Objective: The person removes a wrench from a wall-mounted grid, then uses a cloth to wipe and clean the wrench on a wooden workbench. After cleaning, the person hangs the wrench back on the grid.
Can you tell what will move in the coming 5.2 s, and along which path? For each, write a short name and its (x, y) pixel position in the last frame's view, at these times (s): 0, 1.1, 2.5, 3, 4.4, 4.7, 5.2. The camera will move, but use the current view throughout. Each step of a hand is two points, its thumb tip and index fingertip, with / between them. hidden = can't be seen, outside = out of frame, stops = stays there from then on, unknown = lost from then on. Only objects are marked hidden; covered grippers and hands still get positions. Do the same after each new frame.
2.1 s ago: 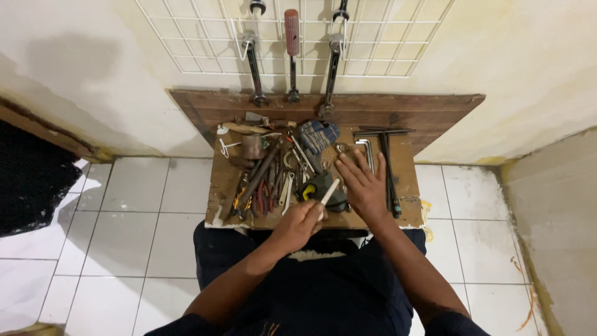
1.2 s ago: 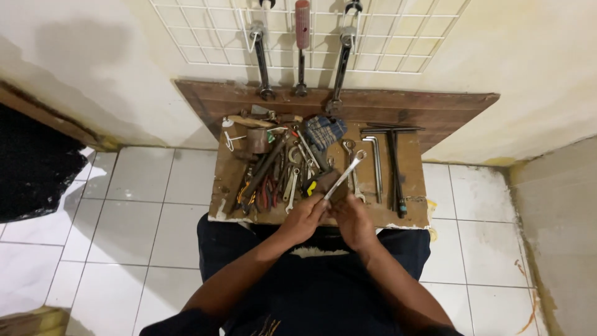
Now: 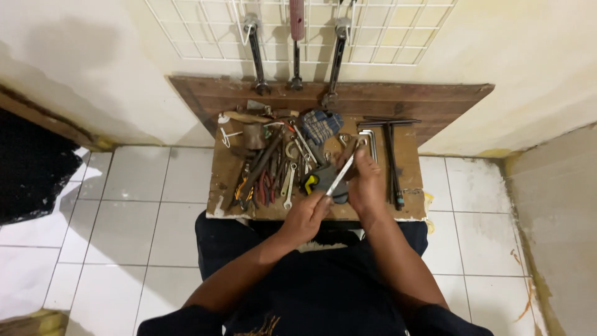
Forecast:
silver combination wrench: (340, 176) (317, 180) (326, 163) (317, 173) (333, 158) (328, 153) (316, 171)
small brown abrasive cloth: (347, 155) (344, 169) (354, 146) (326, 153) (343, 139) (328, 145) (324, 148)
left hand: (325, 194)/(330, 203) (300, 191)/(300, 187) (309, 184)/(314, 191) (309, 181)/(310, 194) (322, 186)/(329, 184) (318, 180)/(322, 184) (308, 180)/(308, 194)
right hand: (348, 149)/(336, 159) (347, 169)/(342, 165) (353, 144)/(348, 145) (328, 161)/(318, 152) (345, 137)/(326, 143) (335, 142)/(322, 146) (326, 164)/(315, 149)

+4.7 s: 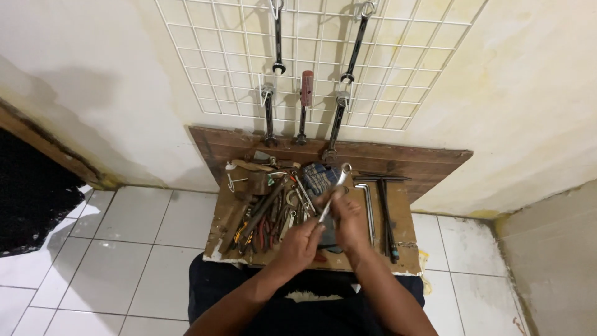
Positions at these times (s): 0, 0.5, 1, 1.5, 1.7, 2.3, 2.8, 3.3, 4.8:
silver combination wrench: (329, 203) (318, 218) (327, 202) (321, 204) (322, 213) (316, 190) (323, 198) (310, 201) (318, 211)
small brown abrasive cloth: (330, 195) (326, 198) (326, 199) (362, 181) (320, 204) (340, 195) (318, 211) (338, 199) (324, 198)
left hand: (319, 227)/(323, 231) (310, 226)/(310, 240) (316, 224)/(319, 232) (310, 225)/(313, 227) (310, 226)/(307, 229) (303, 211)/(311, 221) (307, 221)/(313, 227) (308, 223)/(313, 228) (311, 220)/(318, 234)
right hand: (336, 193)/(325, 196) (327, 212)/(318, 198) (328, 201)/(321, 199) (360, 175)/(340, 177) (319, 212)/(310, 200) (353, 194)/(345, 189) (317, 201)/(314, 208) (339, 196)/(334, 201) (348, 207)/(333, 196)

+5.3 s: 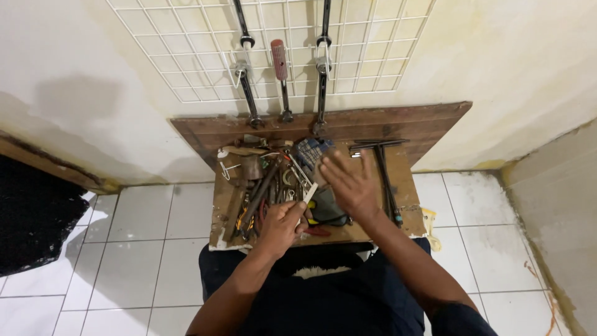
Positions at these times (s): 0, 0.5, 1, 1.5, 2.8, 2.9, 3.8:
small brown abrasive cloth: (323, 172) (315, 175) (308, 182) (322, 169) (323, 170) (305, 186) (308, 179)
right hand: (341, 173)/(324, 166) (325, 190)/(309, 181) (318, 193)/(307, 179) (323, 181)/(312, 169) (326, 183)/(313, 173) (317, 194)/(302, 187) (309, 199)/(302, 182)

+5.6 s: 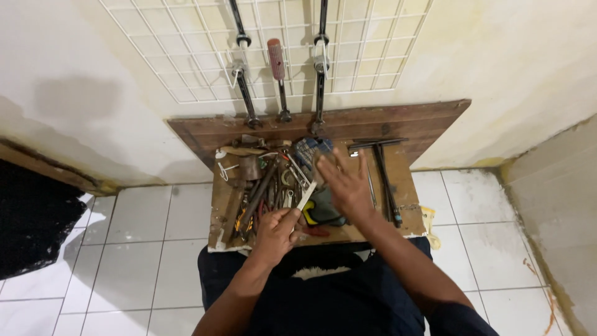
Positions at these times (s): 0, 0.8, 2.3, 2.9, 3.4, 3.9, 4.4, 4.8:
silver combination wrench: (306, 196) (304, 186) (303, 181) (305, 184) (301, 181) stops
small brown abrasive cloth: (321, 169) (306, 173) (365, 147) (324, 153) (304, 171) (308, 166) (312, 159) (299, 173)
left hand: (296, 209)/(304, 223) (298, 197)/(306, 210) (294, 196)/(301, 209) (300, 192)/(307, 202) (294, 191)/(302, 201) stops
right hand: (319, 180)/(314, 163) (323, 184)/(309, 176) (360, 153)/(355, 135) (331, 168)/(316, 158) (317, 186)/(302, 177) (319, 179)/(302, 168) (319, 179)/(300, 169) (311, 189)/(294, 178)

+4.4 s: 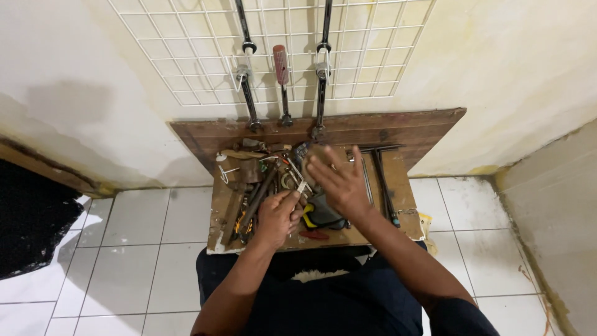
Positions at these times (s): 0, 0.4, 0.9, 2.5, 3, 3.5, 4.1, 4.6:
small brown abrasive cloth: (315, 161) (303, 174) (311, 163) (318, 158) (318, 156) (308, 168) (316, 155) (301, 174)
right hand: (321, 181)/(303, 170) (314, 191)/(297, 179) (319, 182)/(307, 169) (323, 181)/(307, 169) (325, 175)/(309, 166) (316, 185)/(298, 176) (326, 172)/(301, 168) (315, 181)/(296, 172)

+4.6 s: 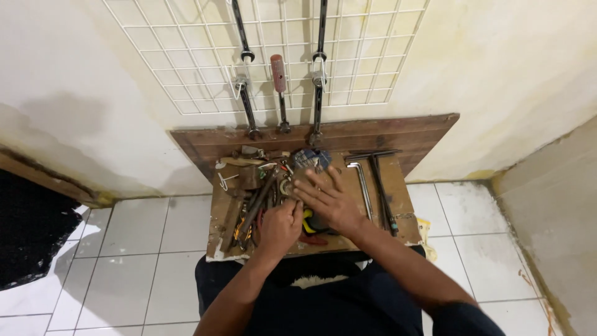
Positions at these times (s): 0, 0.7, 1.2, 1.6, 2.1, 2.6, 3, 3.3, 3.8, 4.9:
silver combination wrench: (305, 191) (304, 192) (289, 176) (314, 187) (314, 183) (309, 186) (308, 192) (309, 192) (304, 194) (301, 191)
small brown abrasive cloth: (302, 180) (316, 156) (356, 162) (310, 177) (314, 173) (308, 175) (325, 159) (328, 161) (324, 160) (302, 179)
left hand: (300, 203)/(298, 213) (299, 203)/(300, 214) (282, 191)/(291, 201) (303, 197)/(303, 208) (307, 198)/(307, 208) (301, 199)/(309, 208) (300, 205)/(310, 210) (301, 203)/(308, 219) (296, 201)/(304, 214) (293, 199)/(301, 212)
right hand: (316, 187)/(297, 178) (325, 180)/(307, 171) (350, 166)/(345, 159) (318, 173)/(314, 174) (321, 173)/(317, 173) (321, 188)/(304, 177) (330, 177)/(315, 166) (330, 177)/(312, 168) (327, 200)/(314, 186) (315, 195)/(296, 186)

